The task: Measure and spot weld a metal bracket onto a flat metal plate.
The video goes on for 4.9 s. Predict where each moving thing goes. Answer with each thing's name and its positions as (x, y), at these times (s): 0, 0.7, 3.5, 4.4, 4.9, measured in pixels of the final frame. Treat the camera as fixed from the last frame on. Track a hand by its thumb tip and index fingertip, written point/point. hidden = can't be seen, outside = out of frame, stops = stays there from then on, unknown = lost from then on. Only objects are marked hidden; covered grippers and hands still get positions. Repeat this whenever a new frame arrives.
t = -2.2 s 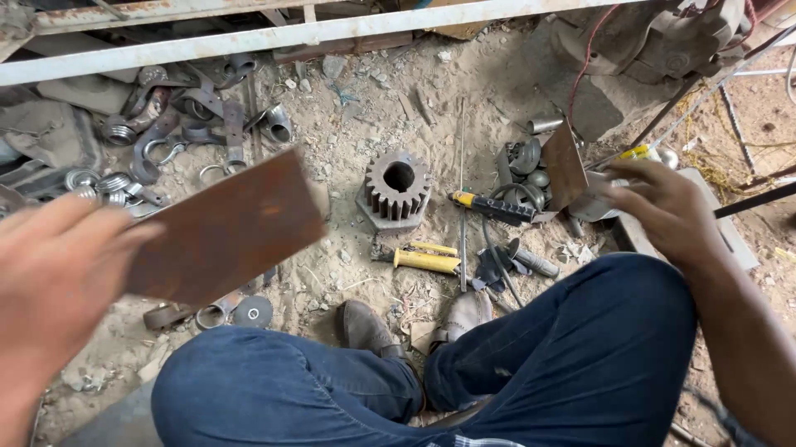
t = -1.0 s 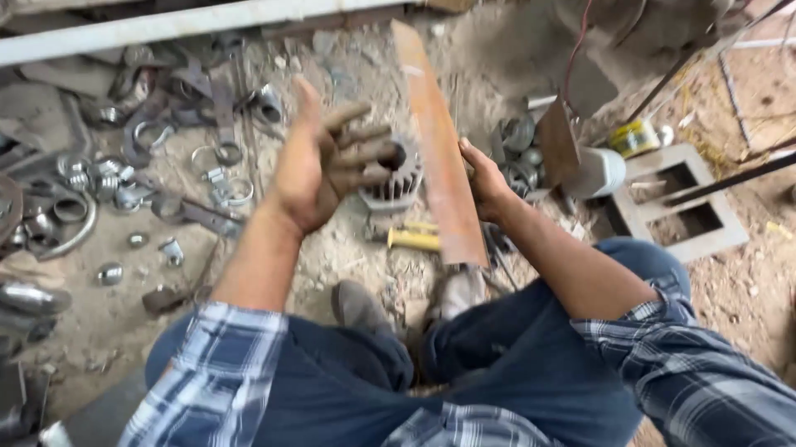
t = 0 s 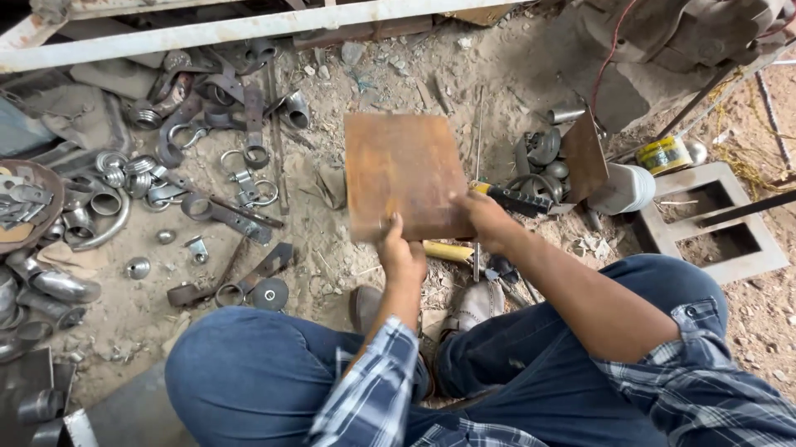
left hand: (398, 215)/(390, 207) (399, 227)/(393, 223) (408, 236)/(407, 239) (407, 240)/(405, 243) (451, 300)/(463, 294)
right hand: (459, 194)/(452, 197) (452, 232)/(471, 182) outside (530, 212)/(515, 179) (520, 216)/(510, 191)

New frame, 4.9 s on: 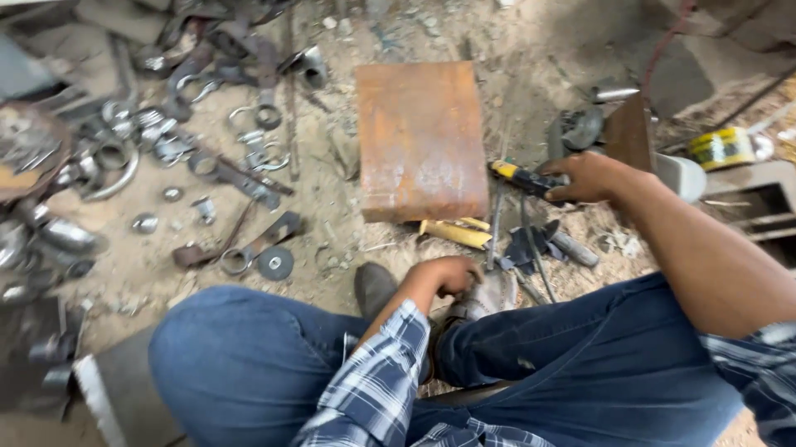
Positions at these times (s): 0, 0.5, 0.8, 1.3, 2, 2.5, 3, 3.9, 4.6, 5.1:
pointed metal bracket with ring end: (265, 241) (265, 241) (265, 241) (282, 245) (230, 146) (381, 167) (458, 192) (442, 215) (458, 195) (466, 186)
left hand: (465, 281)/(478, 276) (278, 240)/(279, 229) (307, 217)/(306, 205) (286, 219)/(286, 219) (181, 147)/(175, 147) (338, 106)/(332, 68) (410, 161)/(412, 155) (431, 233)/(431, 231) (427, 218)/(425, 221) (425, 219)/(423, 225)
right hand: (548, 200)/(540, 172) (539, 192)/(530, 165) (539, 180)/(535, 150) (538, 175)/(530, 146) (529, 168)/(521, 138) (450, 216)/(435, 157) (452, 206)/(455, 208) (520, 131)/(513, 125) (538, 122)/(533, 117) (685, 116)/(679, 78)

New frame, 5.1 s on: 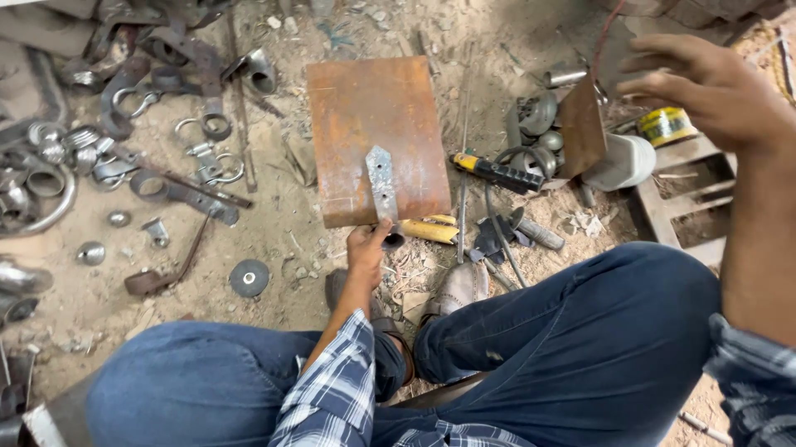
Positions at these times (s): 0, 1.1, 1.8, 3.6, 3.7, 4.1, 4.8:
blue tape measure: hidden hidden (766, 178) hidden hidden (511, 120) (467, 169)
right hand: (623, 102)/(616, 65) (610, 306)/(599, 284) (783, 176)/(764, 164) unknown

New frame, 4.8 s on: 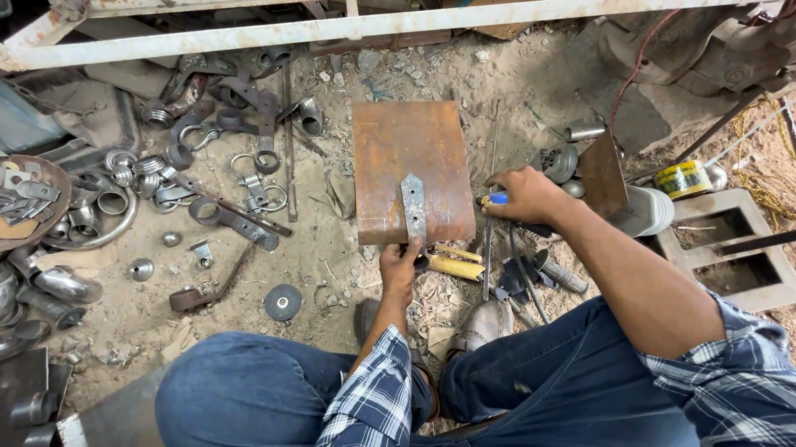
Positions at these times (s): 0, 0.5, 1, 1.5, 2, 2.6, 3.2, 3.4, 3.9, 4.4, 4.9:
blue tape measure: (496, 199) (495, 198) (459, 240) (440, 267) (472, 243) (537, 188) (528, 174) (525, 175) stops
right hand: (487, 211)/(492, 183) (484, 211)/(487, 186) (456, 252)/(451, 224) (430, 286)/(417, 240) (470, 255)/(449, 226) (526, 200)/(526, 199) (520, 176)/(523, 167) (518, 177)/(521, 167) (517, 178)/(518, 171) stops

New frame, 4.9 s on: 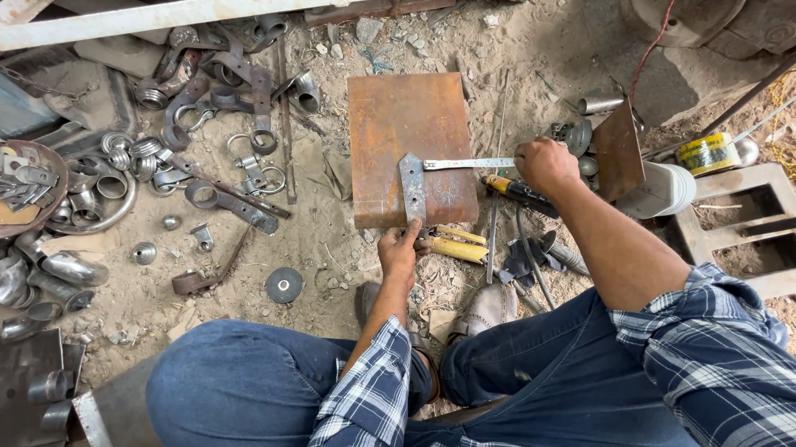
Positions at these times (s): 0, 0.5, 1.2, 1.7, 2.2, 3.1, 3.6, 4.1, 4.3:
blue tape measure: (524, 160) (524, 160) (528, 161) (528, 163) (529, 162) (527, 162) (533, 155) (426, 190) (425, 191)
right hand: (516, 163)/(521, 159) (517, 162)/(519, 159) (520, 163)/(522, 161) (522, 163)/(523, 160) (521, 163)/(523, 158) (521, 162)/(522, 159) (522, 155)/(524, 156) (421, 191)/(423, 188) (421, 186)/(425, 178)

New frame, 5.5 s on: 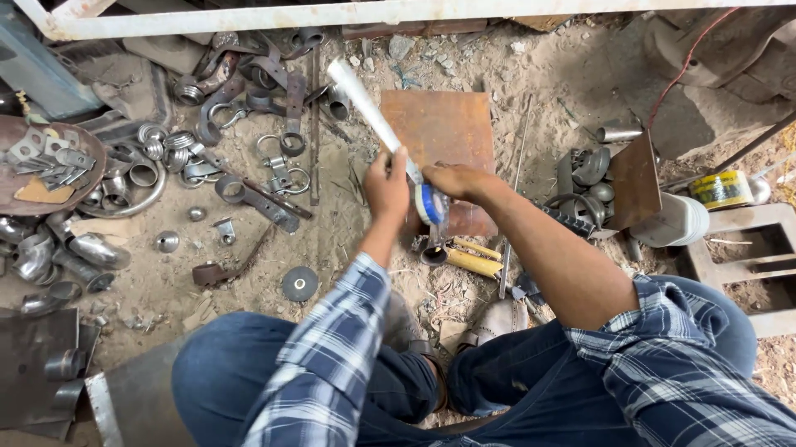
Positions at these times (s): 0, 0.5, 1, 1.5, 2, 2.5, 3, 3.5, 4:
pointed metal bracket with ring end: (435, 233) (438, 216) (439, 219) (442, 221) stops
blue tape measure: (429, 202) (272, 198) (276, 208) (271, 190) (277, 191) stops
left hand: (397, 152)/(401, 165) (351, 174)/(343, 182) (351, 195)/(342, 201) (349, 186)/(340, 190) (354, 187)/(345, 193) stops
right hand: (426, 172)/(432, 195) (439, 199)/(448, 172) (443, 251)/(443, 188) (444, 248)/(447, 191) (444, 250)/(447, 189) stops

